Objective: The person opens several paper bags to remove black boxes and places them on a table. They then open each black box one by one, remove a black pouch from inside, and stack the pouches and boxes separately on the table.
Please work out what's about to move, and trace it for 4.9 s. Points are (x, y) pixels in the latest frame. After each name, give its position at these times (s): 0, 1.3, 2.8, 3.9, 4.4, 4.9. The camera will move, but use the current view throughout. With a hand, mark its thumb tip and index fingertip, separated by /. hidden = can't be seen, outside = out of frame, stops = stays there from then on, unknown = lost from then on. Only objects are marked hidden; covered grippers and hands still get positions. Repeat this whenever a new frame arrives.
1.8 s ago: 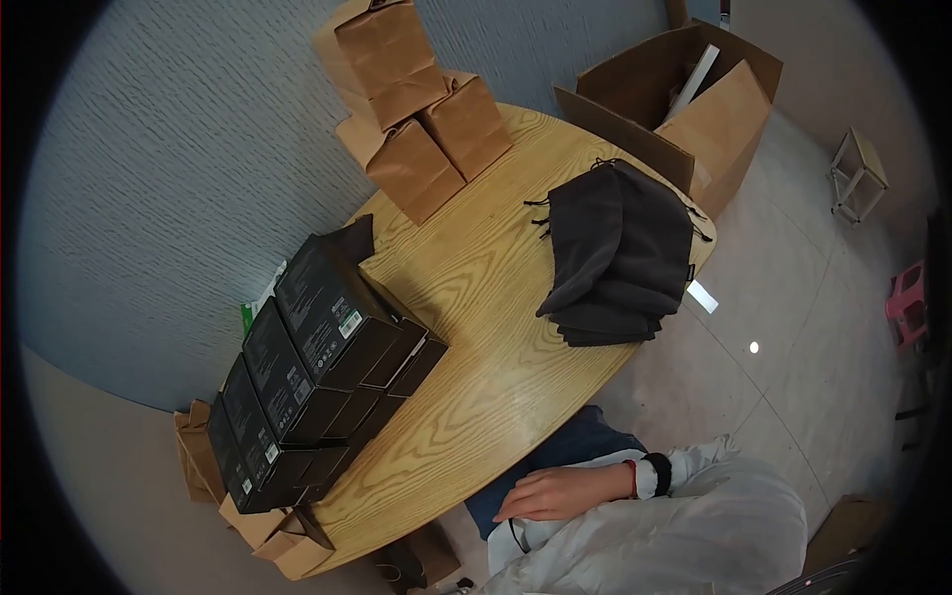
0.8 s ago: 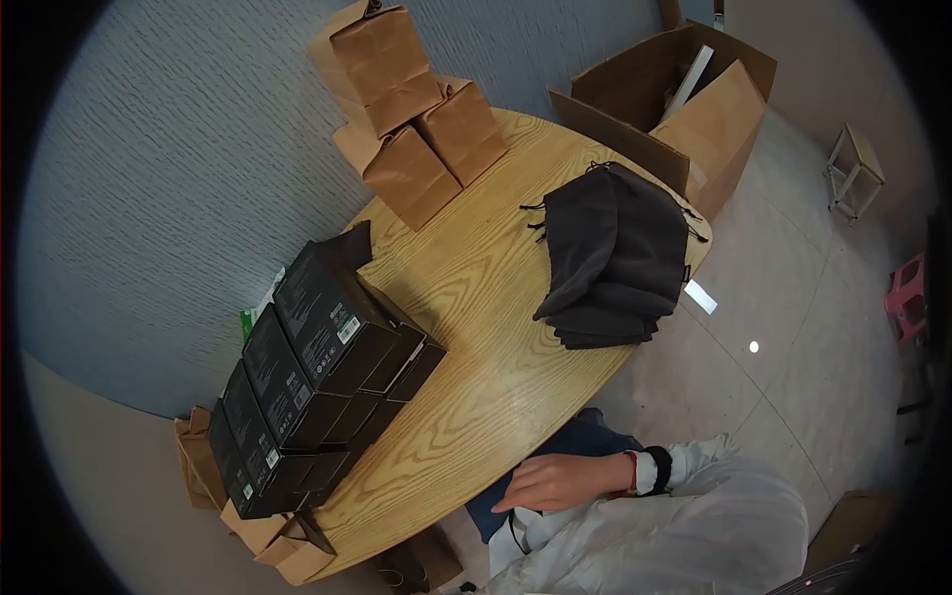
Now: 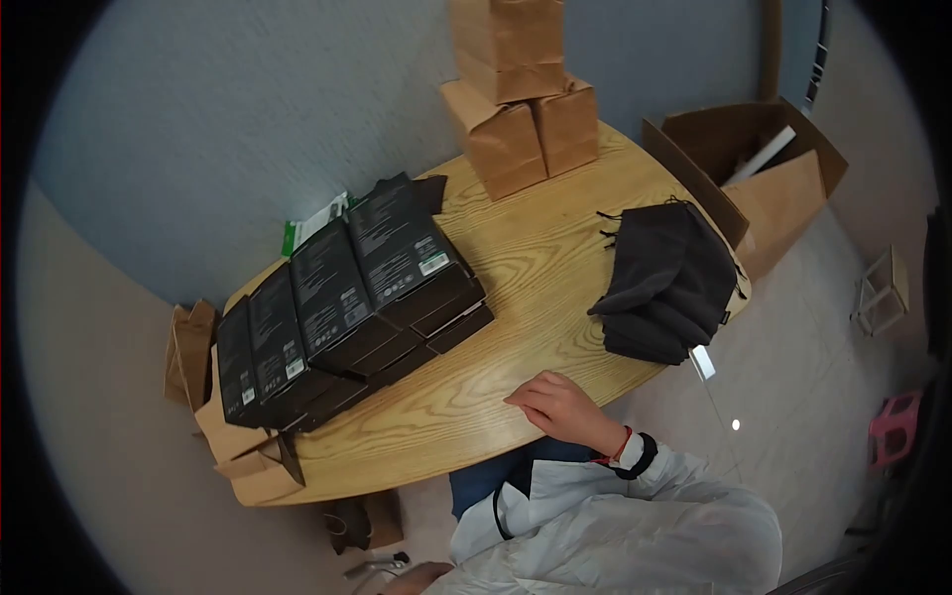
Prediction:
black drawstring pouch: (427, 193) (427, 193) (401, 198) (546, 243) (550, 217) (520, 177)
left hand: (435, 565)/(445, 554) (431, 515)/(446, 509) (433, 461)/(452, 437) (525, 266)/(474, 206) (527, 238)/(486, 206) (522, 299)/(481, 248)
right hand: (526, 412)/(511, 404) (534, 409)/(520, 404) (450, 226)/(444, 219) (546, 218)/(529, 209) (573, 194)/(584, 183) (534, 112)/(536, 99)

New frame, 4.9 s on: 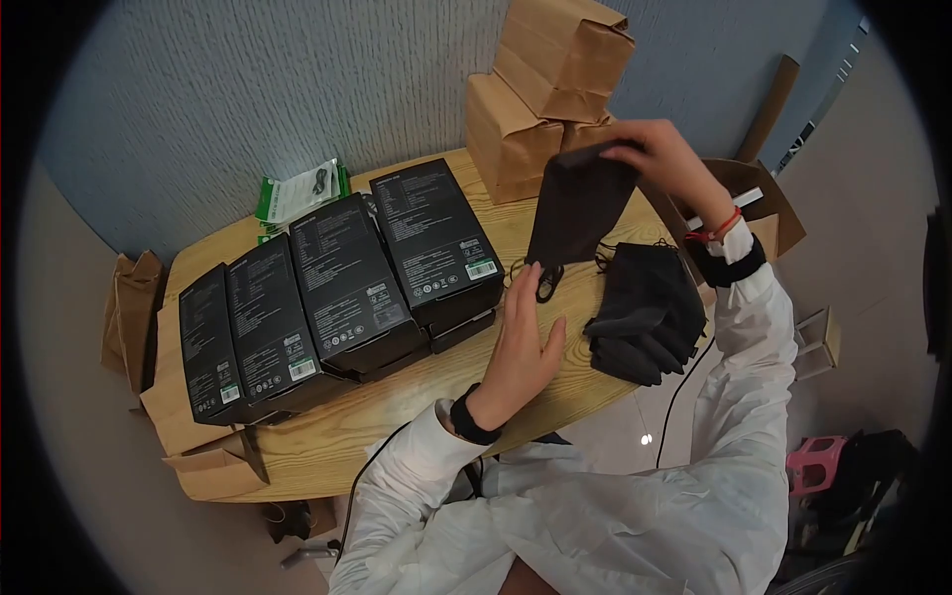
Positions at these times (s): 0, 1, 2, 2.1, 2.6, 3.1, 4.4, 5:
black drawstring pouch: (577, 205) (517, 377) (504, 378) (495, 383) (495, 383) hidden hidden hidden
black drawstring pouch: (646, 289) (640, 294) (610, 192) (625, 231) (555, 359) (511, 386) stops
black drawstring pouch: hidden hidden (628, 304) (628, 304) (628, 304) (639, 300) (661, 220) (575, 184)
left hand: (560, 319)/(531, 265) (514, 471)/(549, 443) (460, 430)/(486, 414) (460, 435)/(483, 418) (441, 430)/(451, 405) (432, 423)/(442, 390) (474, 457)/(471, 410) (468, 458)/(468, 410)
right hand: (611, 153)/(614, 141) (616, 338)/(617, 321) (663, 170)/(658, 175) (667, 209)/(663, 212) (596, 365)/(595, 355) (612, 324)/(619, 297) (671, 208)/(673, 190) (614, 139)/(629, 138)

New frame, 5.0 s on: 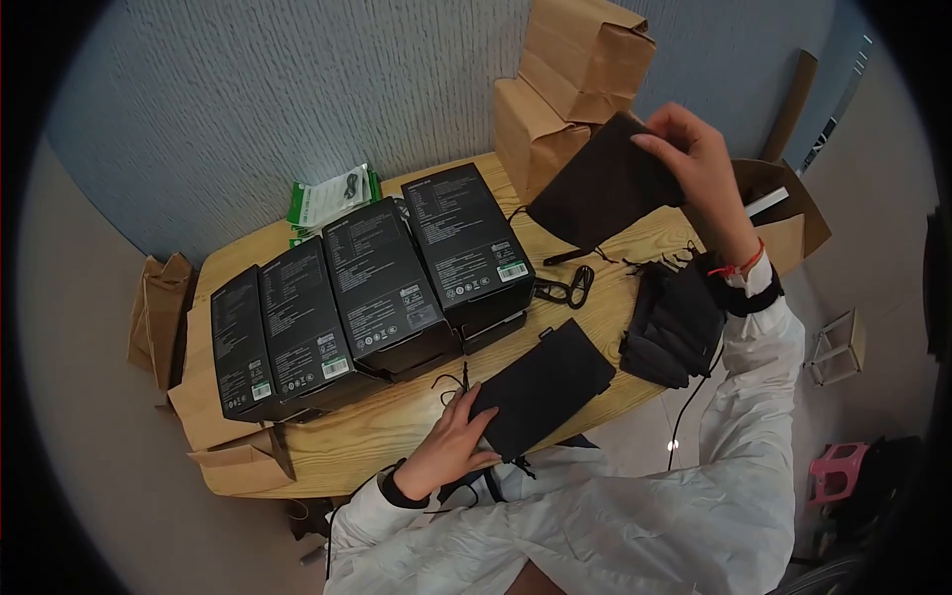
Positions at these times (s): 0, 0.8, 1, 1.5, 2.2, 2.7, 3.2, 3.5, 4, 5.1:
black drawstring pouch: (602, 186) (569, 384) (565, 362) (550, 371) (543, 374) (523, 390) (523, 390) (523, 390) hidden hidden
black drawstring pouch: (681, 308) (681, 308) (681, 308) (681, 308) (687, 301) (657, 201) (623, 187) (645, 260) (517, 382) (518, 380)
black drawstring pouch: hidden hidden hidden hidden hidden (666, 322) (666, 322) (666, 322) (666, 322) (668, 294)
left hand: (496, 457)/(497, 410) (491, 447)/(485, 389) (483, 437)/(468, 383) (509, 446)/(527, 412) (509, 439)/(522, 422) (483, 457)/(494, 435) (480, 459)/(494, 437) (471, 459)/(484, 434) (456, 450)/(461, 430) (487, 462)/(495, 432)
right hand: (640, 141)/(654, 140) (589, 347)/(589, 344) (596, 320)/(594, 316) (688, 296)/(705, 271) (696, 312)/(694, 301) (696, 154)/(698, 151) (641, 118)/(643, 107) (676, 208)/(678, 201) (596, 327)/(591, 303) (674, 258)/(678, 251)

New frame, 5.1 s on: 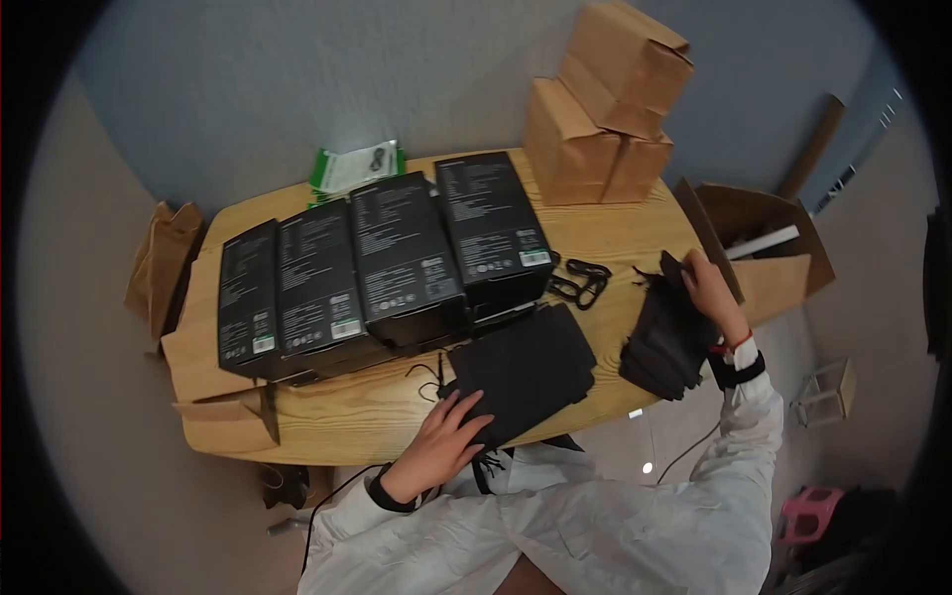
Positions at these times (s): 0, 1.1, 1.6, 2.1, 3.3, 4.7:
black drawstring pouch: (677, 305) (683, 279) (640, 212) (625, 202) (521, 370) (521, 370)
black drawstring pouch: hidden hidden (680, 320) (680, 320) (680, 322) (666, 306)
right hand: (685, 273)/(689, 267) (691, 252)/(690, 241) (695, 174)/(693, 164) (681, 163)/(679, 153) (660, 363)/(669, 336) (710, 275)/(703, 271)

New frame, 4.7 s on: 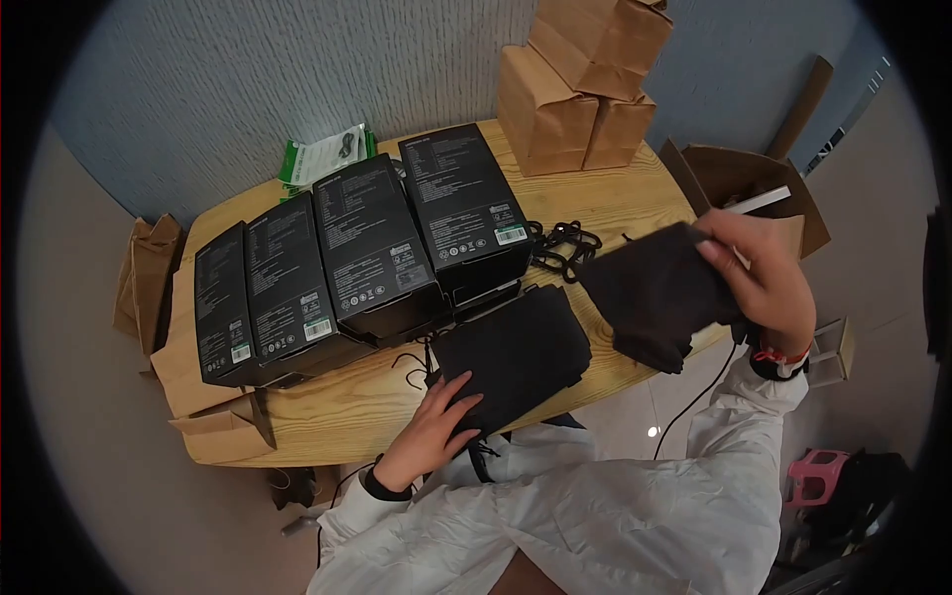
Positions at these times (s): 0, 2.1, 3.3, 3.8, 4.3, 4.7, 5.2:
black drawstring pouch: (657, 283) (516, 354) (516, 354) (516, 354) hidden hidden hidden
black drawstring pouch: hidden (667, 294) (626, 188) (655, 214) (499, 334) stops
black drawstring pouch: hidden hidden (659, 310) (659, 310) (659, 310) (665, 297) (671, 290)
right hand: (705, 246)/(697, 241) (656, 317)/(662, 296) (637, 135)/(656, 136) (681, 151)/(690, 156) (581, 276)/(587, 266) (640, 345)/(645, 318) (683, 273)/(685, 266)

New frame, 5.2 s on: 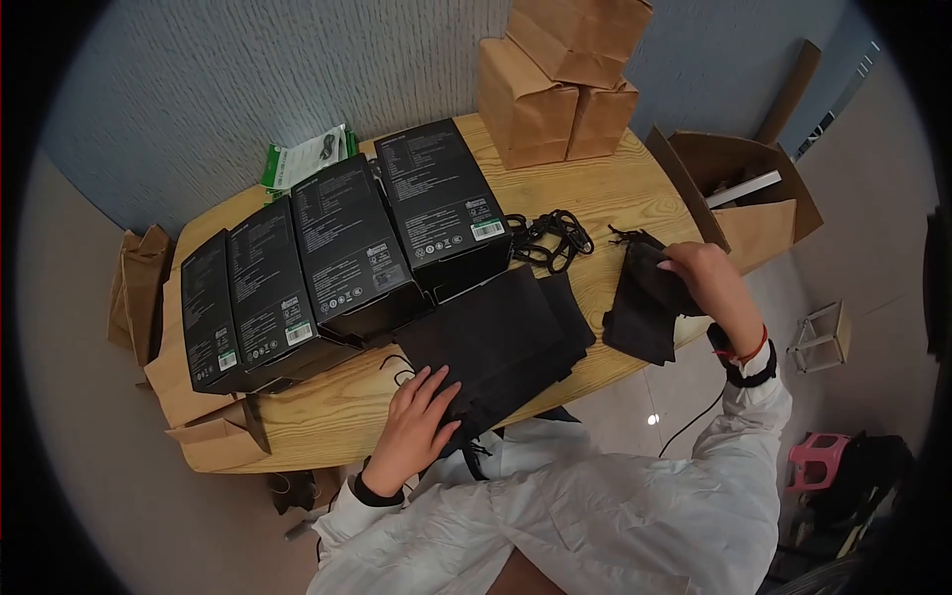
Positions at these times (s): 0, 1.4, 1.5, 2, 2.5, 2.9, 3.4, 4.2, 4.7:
black drawstring pouch: (654, 280) (480, 350) (480, 349) (480, 349) (480, 349) (480, 349) (480, 349) hidden hidden
black drawstring pouch: hidden (633, 320) (633, 320) (633, 320) (645, 289) (604, 177) (577, 339) (491, 342) (491, 342)
coiled black cable: hidden (605, 272) (606, 274) (550, 214) stops
left hand: (457, 425)/(457, 386) (421, 426)/(429, 418) (456, 417)/(465, 399) unknown
right hand: (669, 261)/(671, 255) (601, 287)/(613, 246) (607, 289)/(617, 255) (601, 260)/(615, 232) (661, 271)/(660, 258) (661, 128)/(663, 122) (600, 276)/(594, 275) (642, 343)/(644, 312) (651, 297)/(661, 291)

